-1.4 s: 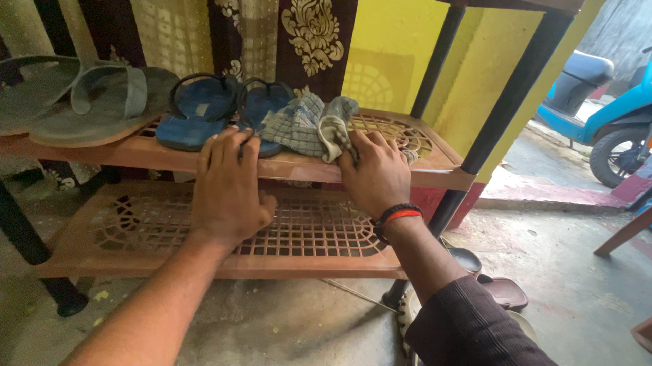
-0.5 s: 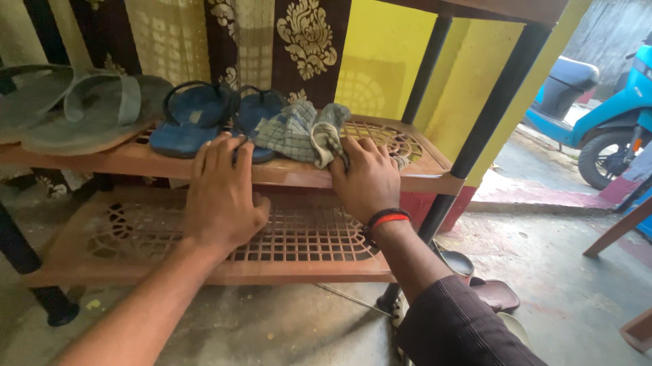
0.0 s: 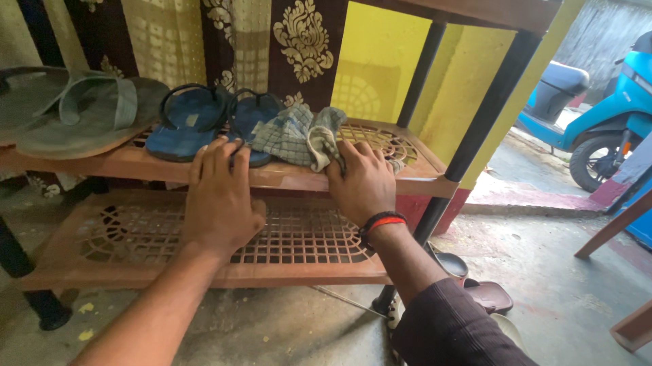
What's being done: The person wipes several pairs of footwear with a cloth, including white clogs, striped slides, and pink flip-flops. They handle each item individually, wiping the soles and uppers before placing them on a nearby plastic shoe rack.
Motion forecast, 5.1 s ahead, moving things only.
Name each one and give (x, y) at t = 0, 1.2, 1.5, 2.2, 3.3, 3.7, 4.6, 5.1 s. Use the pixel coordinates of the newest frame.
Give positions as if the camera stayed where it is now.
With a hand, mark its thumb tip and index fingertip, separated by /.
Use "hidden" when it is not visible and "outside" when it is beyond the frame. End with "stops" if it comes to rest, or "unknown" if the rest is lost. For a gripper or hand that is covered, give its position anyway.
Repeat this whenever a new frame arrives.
grey-beige wiping cloth: (324, 139) (324, 139) (324, 139) (324, 139) (324, 139) (326, 148) (418, 328) (419, 323)
white clog with black strap: (393, 323) (393, 323) (393, 323) (393, 323) (393, 323) (393, 323) (393, 323) outside
left hand: (253, 199)/(245, 147) (254, 201)/(245, 148) (257, 196)/(244, 148) outside/(568, 301) (334, 196)/(325, 138) (307, 195)/(296, 143) (405, 352)/(397, 317) (357, 344)/(355, 336)
right hand: (332, 162)/(336, 145) (333, 162)/(338, 152) (333, 163)/(336, 154) (334, 164)/(334, 157) (332, 178)/(332, 155) (335, 165)/(337, 154) (417, 341)/(427, 325) (421, 336)/(423, 317)

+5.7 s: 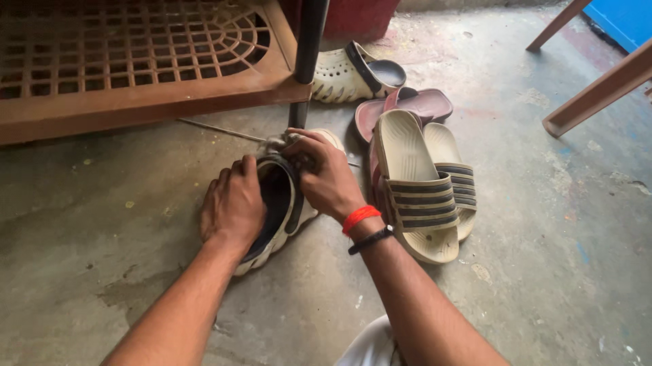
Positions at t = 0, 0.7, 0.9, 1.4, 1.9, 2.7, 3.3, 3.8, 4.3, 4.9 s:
grey-beige wiping cloth: (285, 148) (305, 135) (291, 128) (307, 139) (316, 143) (316, 144) (372, 161) (365, 148) (351, 139) (341, 171)
white clog with black strap: (283, 208) (297, 193) (306, 192) (309, 189) (306, 187) (308, 189) (297, 169) (328, 192) (332, 213) (303, 247)
left hand: (248, 186)/(249, 166) (328, 222)/(280, 134) (326, 219)/(284, 153) (329, 218)/(286, 137) (322, 214)/(287, 131) (320, 217)/(288, 148) (311, 210)/(297, 192) (338, 200)/(330, 206) (304, 151)/(325, 159) (291, 177)/(309, 186)
right hand: (302, 168)/(286, 151) (330, 139)/(311, 109) (295, 142)/(291, 120) (309, 142)/(306, 124) (316, 147)/(310, 131) (323, 163)/(321, 139) (370, 163)/(369, 127) (372, 131)/(364, 116) (348, 148)/(367, 118) (332, 167)/(335, 151)

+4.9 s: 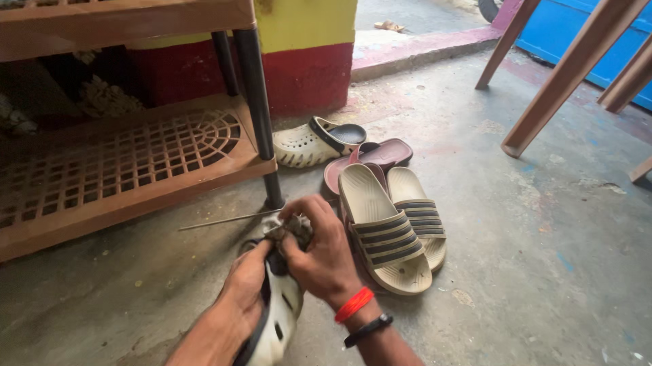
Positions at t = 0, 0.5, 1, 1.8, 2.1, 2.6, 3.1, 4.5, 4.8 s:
grey-beige wiping cloth: (292, 229) (317, 194) (315, 190) (266, 234) (314, 202) (275, 221) (317, 222) (290, 227) (323, 197)
white clog with black strap: (277, 300) (273, 261) (251, 200) (262, 260) (277, 252) (268, 258) (258, 257) (260, 259) (276, 252)
left hand: (270, 239)/(287, 245) (285, 258)/(292, 263) (289, 192)/(295, 173) (327, 261)/(308, 220) (319, 268)/(317, 250) (324, 266)/(317, 254) (328, 265)/(318, 235) (312, 265)/(314, 250) (316, 264)/(314, 267)
right hand: (290, 226)/(289, 213) (316, 196)/(333, 182) (315, 197)/(326, 163) (291, 229)/(282, 206) (318, 199)/(330, 171) (313, 230)/(291, 215) (280, 243)/(261, 227) (314, 241)/(294, 213) (354, 204)/(341, 174)

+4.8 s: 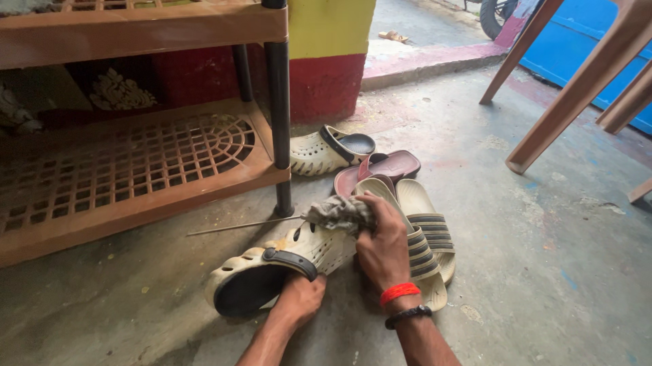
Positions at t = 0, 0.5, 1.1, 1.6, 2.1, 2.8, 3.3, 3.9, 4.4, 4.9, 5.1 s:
grey-beige wiping cloth: (338, 213) (276, 238) (286, 237) (299, 205) (100, 259) (178, 232) (196, 222) (215, 239) (242, 234) (186, 264) (198, 261)
white clog with black strap: (280, 264) (263, 267) (264, 266) (234, 252) (64, 236) (70, 195) (176, 266) (143, 232) (171, 228) (106, 252) (146, 298)
left hand: (320, 278)/(318, 281) (319, 281)/(317, 255) (328, 275)/(325, 248) (251, 243)/(252, 239) (1, 271)/(71, 229) (30, 231)/(102, 188) (153, 267)/(193, 258) (63, 240)/(141, 212) (144, 286)/(146, 225) (149, 287)/(162, 237) (114, 268)/(138, 243)
right hand: (369, 222)/(358, 191) (311, 255)/(284, 231) (302, 259)/(283, 234) (311, 229)/(314, 196) (153, 282)/(103, 254) (161, 269)/(183, 204) (218, 258)/(178, 221) (161, 293)/(203, 210) (211, 273)/(228, 213) (177, 301)/(163, 246) (192, 291)/(174, 256)

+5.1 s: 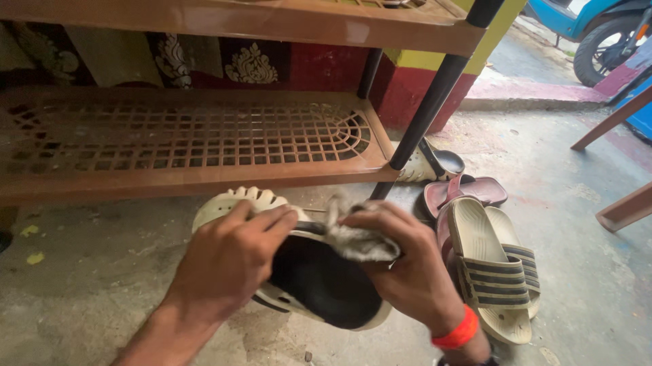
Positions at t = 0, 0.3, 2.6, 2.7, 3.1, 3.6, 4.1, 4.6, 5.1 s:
grey-beige wiping cloth: (359, 238) (384, 214) hidden (235, 177) outside outside outside outside (126, 157)
white clog with black strap: (290, 259) (262, 209) (151, 160) (81, 167) outside outside outside outside (58, 207)
left hand: (269, 227)/(290, 211) (201, 216)/(204, 180) (139, 206)/(83, 133) (62, 194)/outside outside outside outside outside (34, 174)/outside
right hand: (347, 262)/(341, 229) (370, 231)/(374, 194) unknown

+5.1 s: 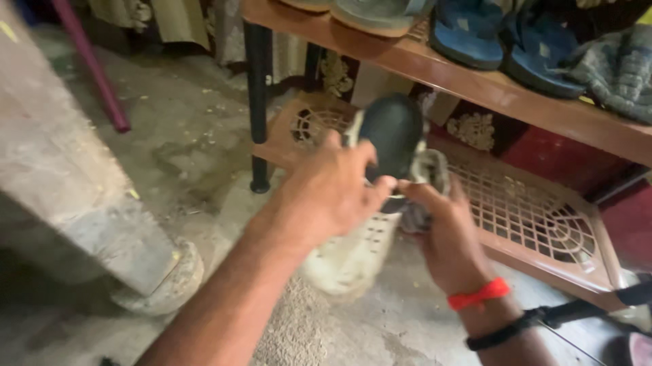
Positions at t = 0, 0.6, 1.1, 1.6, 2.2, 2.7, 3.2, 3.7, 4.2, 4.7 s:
grey-beige wiping cloth: (426, 185) (371, 145) (328, 124) (336, 141) (359, 252) (367, 152) (419, 144) (357, 201) (324, 168) (337, 112)
white clog with black strap: (372, 198) (326, 141) (290, 182) (317, 142) (328, 163) (317, 136) (341, 136) (313, 112) (306, 134) (309, 147)
left hand: (386, 177)/(361, 149) (361, 218)/(354, 191) (336, 171)/(342, 155) (308, 150)/(325, 141) (296, 151)/(332, 140) (293, 141)/(323, 125) (314, 150)/(336, 134) (276, 131)/(301, 102) (281, 151)/(307, 135) (301, 150)/(332, 138)
right hand: (406, 185)/(416, 165) (353, 179)/(364, 130) (349, 144)/(328, 99) (353, 169)/(350, 123) (351, 253)/(371, 222) (349, 170)/(358, 145) (410, 137)/(432, 120) (351, 202)/(360, 181) (332, 192)/(328, 157) (329, 143)/(361, 103)

